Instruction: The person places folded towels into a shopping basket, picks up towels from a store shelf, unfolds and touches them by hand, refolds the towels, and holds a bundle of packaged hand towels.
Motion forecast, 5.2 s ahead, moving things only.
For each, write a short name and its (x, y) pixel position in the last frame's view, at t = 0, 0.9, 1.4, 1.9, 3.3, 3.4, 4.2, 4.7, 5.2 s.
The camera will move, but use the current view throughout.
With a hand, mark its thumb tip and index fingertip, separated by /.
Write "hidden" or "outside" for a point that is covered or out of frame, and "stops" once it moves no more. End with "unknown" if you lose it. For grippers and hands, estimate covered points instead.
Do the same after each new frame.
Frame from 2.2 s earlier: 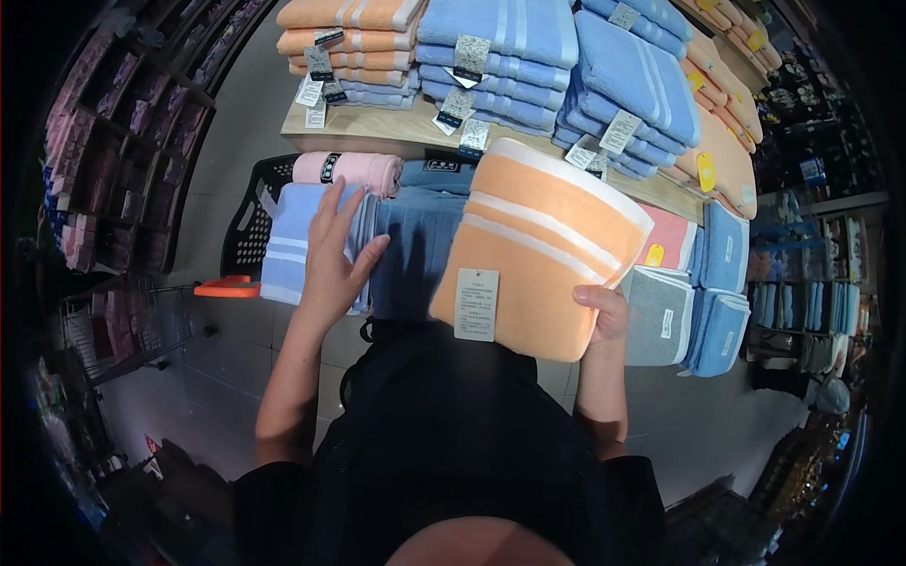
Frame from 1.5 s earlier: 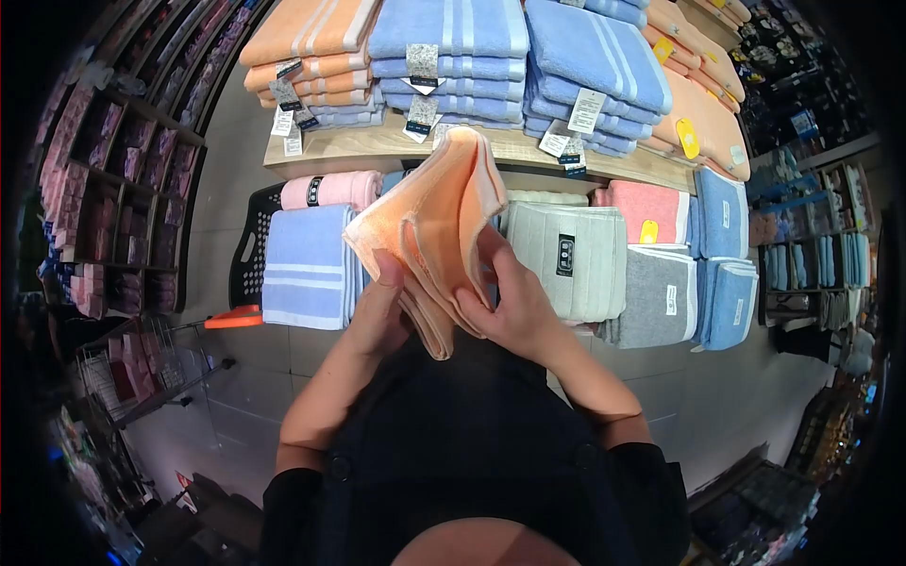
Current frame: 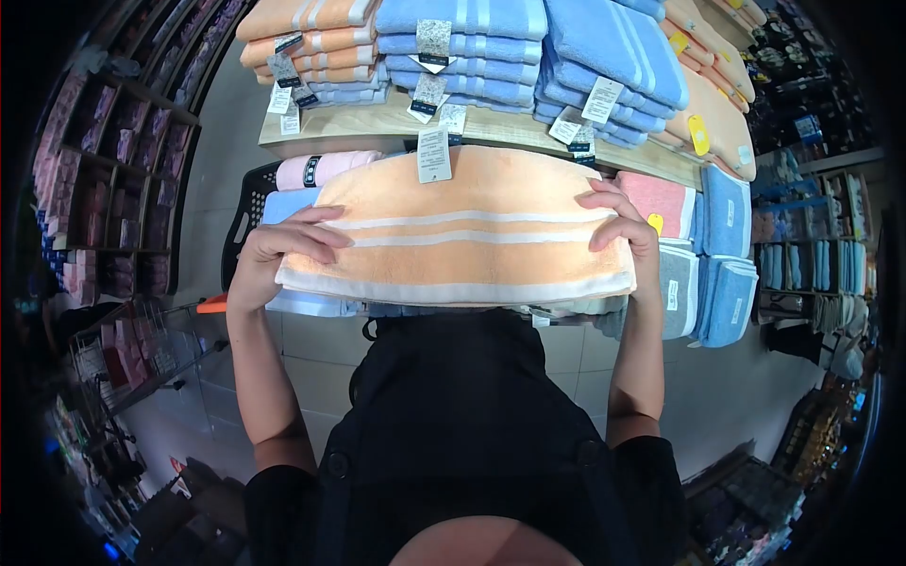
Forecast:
orange towel with white stripes: (456, 229) (453, 235) (453, 241) (456, 216) (450, 250) (449, 273) (461, 231) (470, 225) (465, 248)
left hand: (319, 260)/(331, 262) (352, 252)/(358, 235) (426, 204)/(443, 165) (460, 216)/(412, 166) (367, 248)/(359, 213) (335, 251)/(344, 222) (395, 244)/(394, 226) (491, 270)/(493, 255) (444, 301)/(452, 273)
right hand: (588, 244)/(591, 250) (536, 287)/(530, 255) (435, 324)/(455, 226) (429, 273)/(465, 183) (563, 260)/(564, 205) (583, 268)/(579, 221) (528, 237)/(532, 219) (454, 251)/(454, 250) (568, 263)/(533, 274)

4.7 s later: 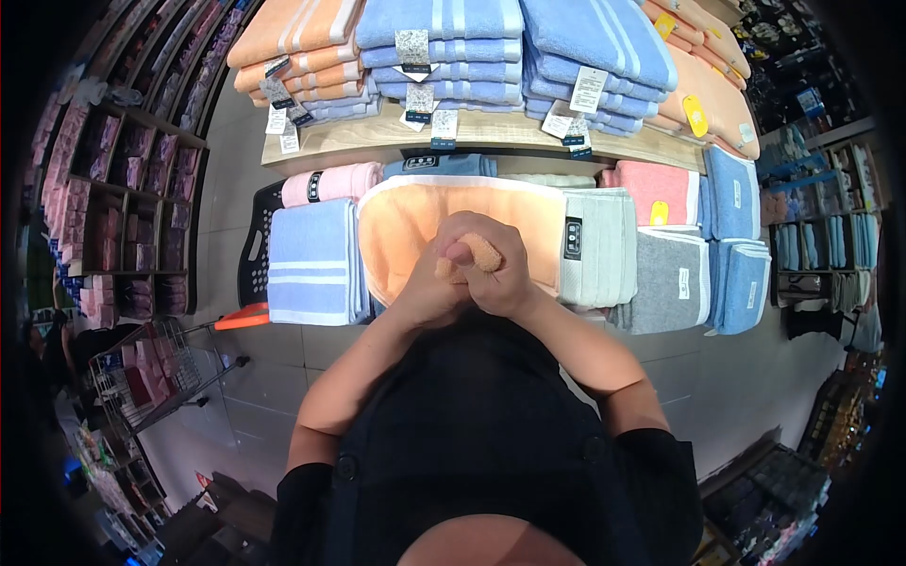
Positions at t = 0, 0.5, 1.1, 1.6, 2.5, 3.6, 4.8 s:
orange towel with white stripes: (460, 226) (459, 250) (450, 258) (452, 260) (458, 237) (438, 207) (419, 195)
left hand: (485, 270)/(488, 254) (444, 303)/(450, 275) (375, 235)/(365, 203) (360, 237)/(365, 185) (386, 310)/(382, 296) (231, 214)/(233, 215) (441, 141)/(448, 146)
right hand: (443, 253)/(444, 252) (556, 256)/(528, 271) (538, 220)/(543, 189) (564, 203)/(570, 184) (583, 235)/(571, 222) (665, 156)/(662, 146) (402, 157)/(443, 124)

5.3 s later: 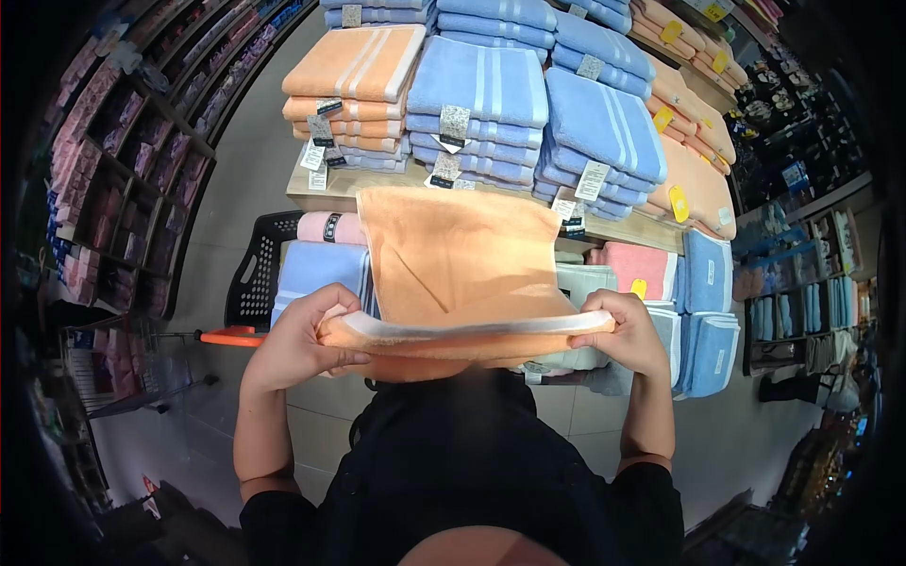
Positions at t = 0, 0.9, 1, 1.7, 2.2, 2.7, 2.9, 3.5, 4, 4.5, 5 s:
orange towel with white stripes: (460, 286) (505, 108) (504, 151) (459, 311) (460, 313) (474, 325) (492, 346) (473, 332) (496, 304) (471, 316) (487, 317)

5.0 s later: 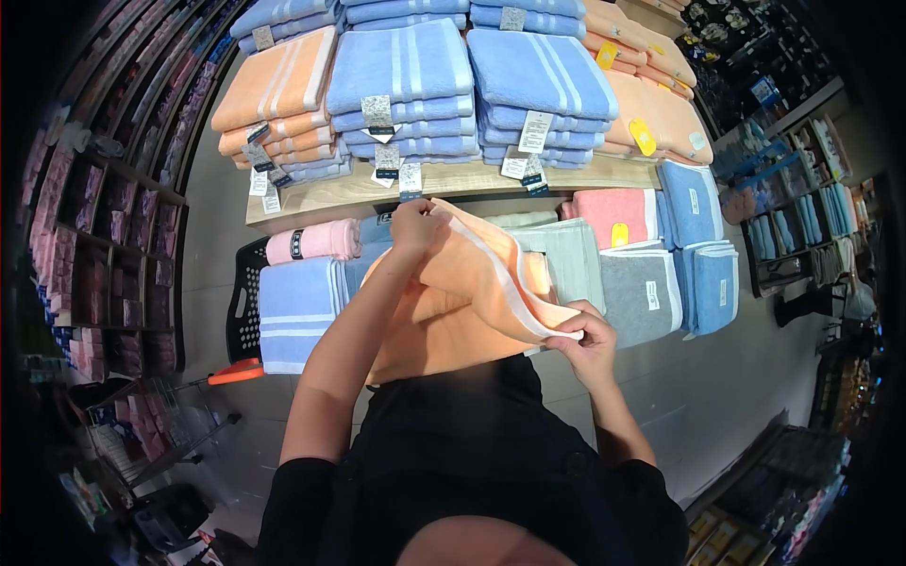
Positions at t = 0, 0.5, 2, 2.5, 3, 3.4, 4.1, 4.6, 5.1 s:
orange towel with white stripes: (460, 297) (460, 246) (226, 310) (419, 251) (427, 290) (425, 292) (410, 282) (430, 290) (426, 289)
left hand: (446, 217)/(438, 215) (279, 145)/(279, 133) unknown
right hand: (545, 342)/(557, 333) (676, 209)/(679, 211) (845, 142)/(818, 96) (527, 125)/(533, 119) (550, 304)/(543, 293) (542, 325)/(535, 306) (586, 214)/(590, 183) (512, 245)/(524, 232) (420, 263)/(421, 242)

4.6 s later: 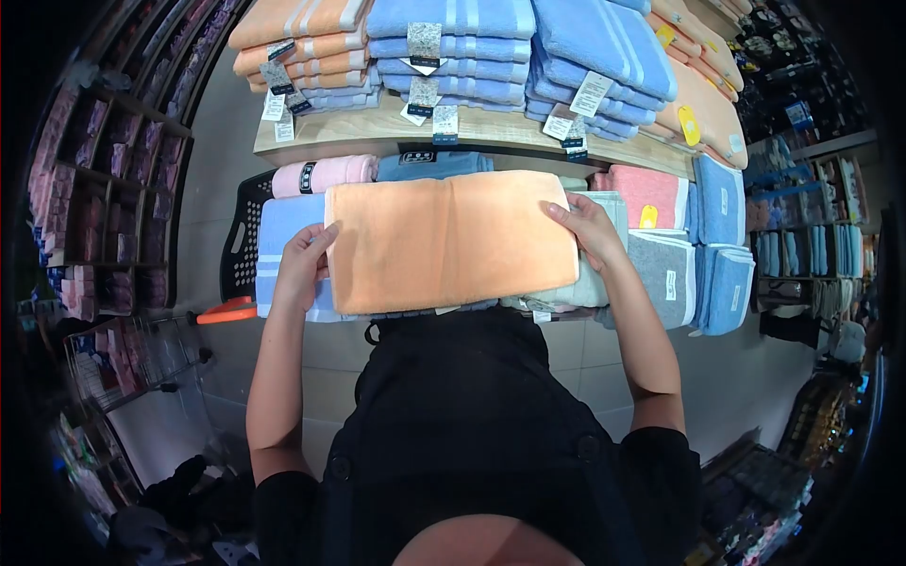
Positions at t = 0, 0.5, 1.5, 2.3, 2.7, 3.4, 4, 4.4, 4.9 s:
orange towel with white stripes: (452, 242) (462, 242) (459, 247) (400, 236) (318, 210) (285, 265) (296, 258) stops
light blue towel with white stripes: (604, 42) (604, 42) (604, 42) (604, 42) (604, 42) (604, 42) (604, 42) (602, 33) (457, 159)
left hand: (333, 227)/(334, 226) (445, 233)/(442, 192) (386, 279)/(412, 229) (290, 228)/(351, 206) (288, 275)/(260, 182) (282, 318)/(282, 292) (338, 245)/(301, 209) (336, 245)/(299, 211) (322, 207)/(391, 175)
right hand: (547, 207)/(557, 196) (465, 209)/(464, 186) (533, 217)/(513, 188) (486, 221)/(467, 155) (435, 212)/(409, 144) (349, 224)/(316, 229) (497, 143)/(483, 104) (555, 51)/(578, 18) (514, 238)/(491, 190)

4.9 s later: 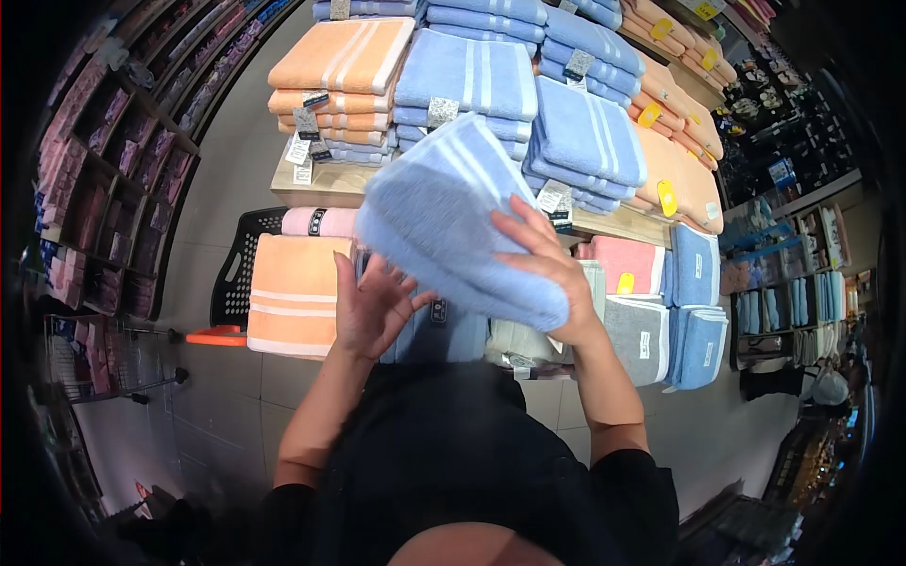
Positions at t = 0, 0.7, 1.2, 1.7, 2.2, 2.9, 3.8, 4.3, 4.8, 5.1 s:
light blue towel with white stripes: (464, 226) (449, 271) (472, 295) (459, 291) (467, 300) (519, 245) (507, 292) (524, 305) (513, 302) (515, 300)
left hand: (344, 252)/(405, 234) (453, 297)/(427, 243) (355, 283)/(362, 254) (453, 300)/(459, 275) (448, 304)/(449, 270) (371, 238)/(373, 224) (395, 321)/(412, 306) (374, 298)/(408, 285) (367, 300)/(378, 293) (360, 297)/(368, 288)
right hand: (507, 295)/(493, 255) (457, 301)/(466, 246) (585, 294)/(585, 257) (486, 308)/(487, 261) (457, 338)/(481, 270) (623, 280)/(628, 279) (553, 341)/(550, 328) (599, 311)/(589, 298) (571, 327)/(567, 317) (583, 314)/(590, 305)

